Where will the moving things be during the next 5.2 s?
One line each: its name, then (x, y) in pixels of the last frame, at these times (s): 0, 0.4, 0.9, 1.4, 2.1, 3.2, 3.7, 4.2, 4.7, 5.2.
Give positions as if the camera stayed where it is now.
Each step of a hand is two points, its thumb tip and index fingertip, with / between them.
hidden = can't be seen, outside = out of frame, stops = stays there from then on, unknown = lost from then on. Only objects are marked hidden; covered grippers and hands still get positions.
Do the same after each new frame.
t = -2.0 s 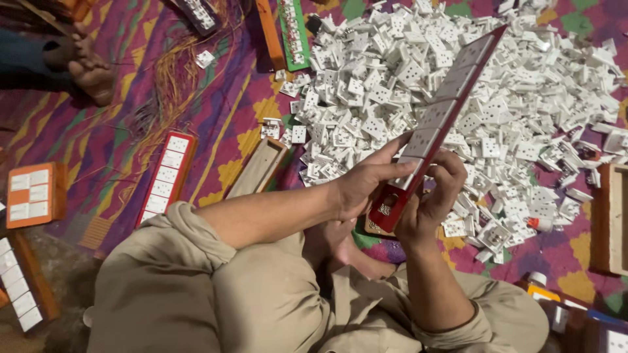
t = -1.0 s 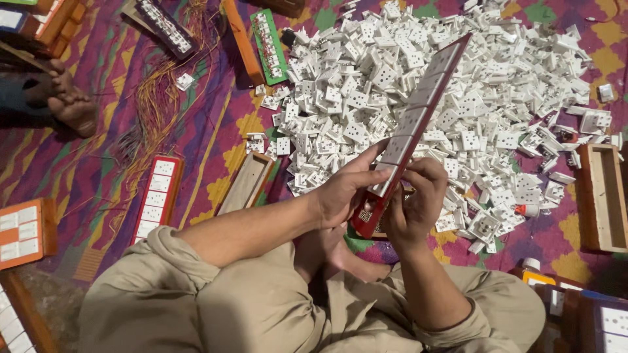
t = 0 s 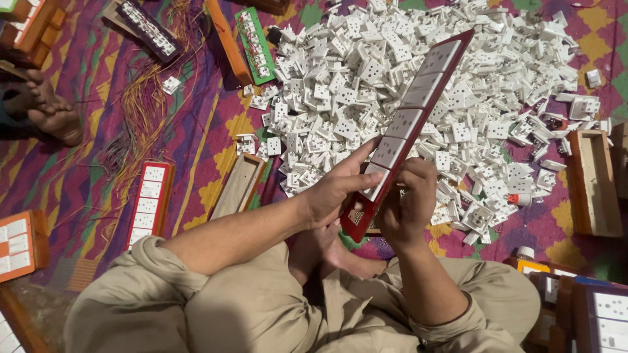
red switchboard panel with white sockets: (408, 126) (412, 128) (406, 128) (409, 132) (403, 133) (393, 119) (384, 104) (379, 93) (385, 92) (389, 85)
left hand: (380, 174)/(386, 139) (383, 175)/(390, 138) (379, 174)/(389, 141) (379, 178)/(388, 142) (375, 176)/(387, 144) (371, 189)/(375, 133) (373, 179)/(359, 119) (370, 175)/(349, 111) (369, 174)/(354, 128) (373, 170)/(363, 121)
right hand: (390, 185)/(394, 176) (390, 185)/(394, 174) (389, 185)/(404, 186) (388, 185)/(404, 188) (399, 192)/(415, 191) (395, 219)/(396, 214) (394, 208)/(394, 205) (374, 198)/(385, 167) (370, 194)/(381, 167) (372, 194)/(387, 166)

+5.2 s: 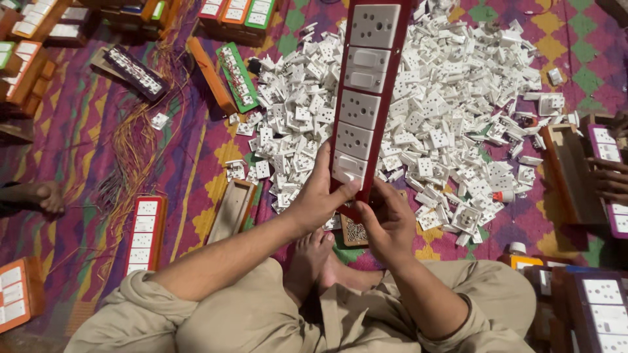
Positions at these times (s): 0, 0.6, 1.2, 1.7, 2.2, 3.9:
red switchboard panel with white sockets: (362, 102) (351, 108) (340, 111) (348, 110) (326, 99) (561, 70)
left hand: (357, 182)/(343, 138) (350, 174)/(346, 142) (342, 165)/(342, 143) (349, 165)/(346, 137) (331, 158)/(332, 135) (594, 25)/outside
right hand: (360, 205)/(371, 177) (371, 211)/(371, 191) (385, 222)/(384, 215) (383, 219)/(378, 216) (381, 216)/(378, 209) (471, 264)/(471, 259)

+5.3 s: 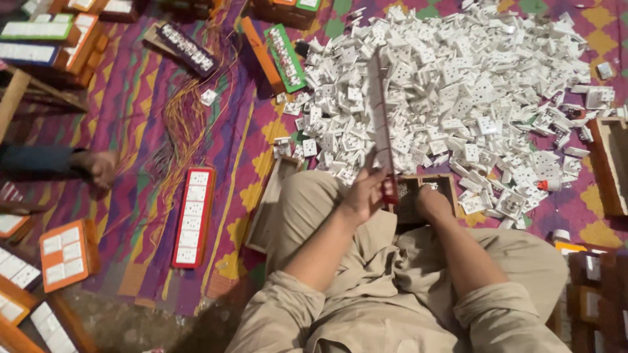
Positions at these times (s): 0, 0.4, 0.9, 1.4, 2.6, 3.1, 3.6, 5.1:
red switchboard panel with white sockets: (381, 125) (363, 125) (366, 127) (378, 126) (397, 137) (391, 144) (397, 153) (395, 154)
left hand: (385, 169)/(378, 145) (367, 166)/(364, 144) (368, 171)/(364, 148) (382, 168)/(374, 145) (392, 172)/(390, 152) (385, 183)/(386, 163) (391, 183)/(397, 168) (388, 186)/(392, 173)
right hand: (415, 187)/(421, 188) (410, 196)/(419, 189) (410, 221)/(410, 221) (401, 194)/(416, 182) (420, 198)/(419, 202) (422, 184)/(424, 180) (406, 187)/(407, 183) (409, 192)/(409, 188)

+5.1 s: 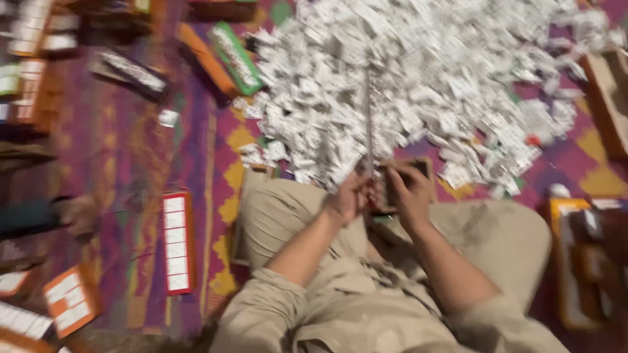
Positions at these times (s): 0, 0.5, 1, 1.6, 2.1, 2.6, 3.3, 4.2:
red switchboard panel with white sockets: (370, 135) (367, 135) (368, 137) (382, 132) (383, 130) (385, 133) (387, 138) (382, 140)
left hand: (368, 172)/(371, 156) (361, 177)/(368, 155) (361, 178)/(371, 158) (373, 173)/(382, 151) (373, 172)/(382, 149) (374, 175)/(384, 151) (374, 177)/(382, 153) (371, 178)/(379, 154)
right hand: (392, 173)/(391, 169) (379, 178)/(379, 174) (375, 183)/(375, 179) (384, 177)/(385, 171) (383, 176)/(385, 172) (384, 178)/(386, 174) (383, 178)/(386, 176) (382, 184)/(384, 178)

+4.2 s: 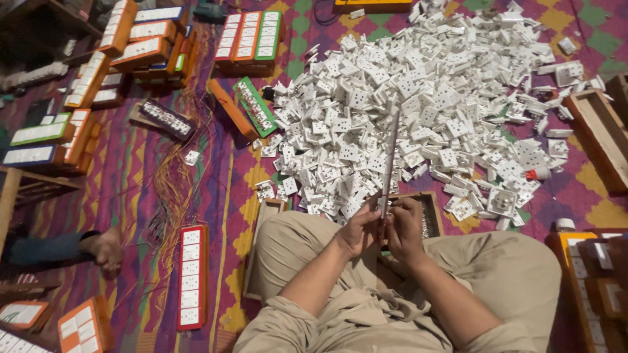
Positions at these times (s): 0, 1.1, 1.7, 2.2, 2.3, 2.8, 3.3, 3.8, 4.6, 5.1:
red switchboard panel with white sockets: (389, 176) (388, 176) (395, 179) (394, 177) (394, 178) (396, 179) (385, 174) (351, 162) (383, 235) (377, 240)
left hand: (379, 212)/(386, 190) (379, 210)/(387, 189) (382, 214)/(391, 192) (383, 212)/(392, 189) (383, 212)/(394, 193) (384, 214)/(393, 192) (379, 211)/(381, 188) (371, 193)/(363, 172) (398, 218)/(400, 190) (396, 207)/(392, 202)
right hand: (390, 218)/(391, 212) (388, 219)/(390, 214) (391, 218)/(393, 214) (390, 221)/(395, 212) (390, 222)/(395, 214) (392, 221)/(394, 215) (389, 222)/(392, 212) (393, 212)/(391, 203) (412, 164)/(407, 179) (409, 157)/(397, 169)

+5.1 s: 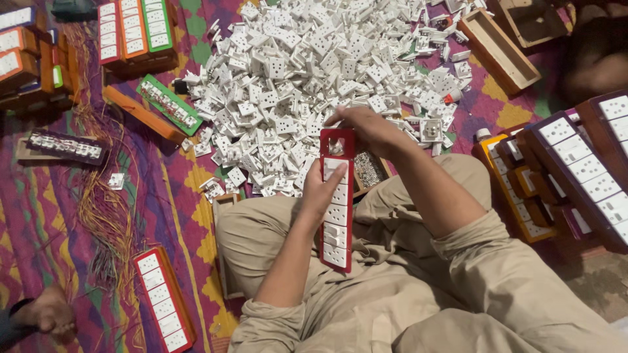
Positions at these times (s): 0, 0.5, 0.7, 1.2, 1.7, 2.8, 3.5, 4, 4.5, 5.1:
red switchboard panel with white sockets: (337, 200) (342, 212) (341, 209) (344, 211) (340, 206) (340, 213) (338, 207) stops
left hand: (344, 164)/(340, 161) (333, 158)/(341, 174) (334, 157)/(341, 175) (337, 158)/(345, 174) (330, 156)/(340, 172) (321, 165)/(339, 173) (326, 153)/(343, 161) (329, 154)/(345, 161) (329, 156)/(343, 160) (329, 155)/(347, 163)
right hand: (341, 113)/(335, 128) (357, 170)/(357, 163) (347, 179)/(351, 164) (357, 173)/(357, 172) (350, 164)/(350, 159) (335, 169)/(334, 163) (334, 162)/(334, 155) stops

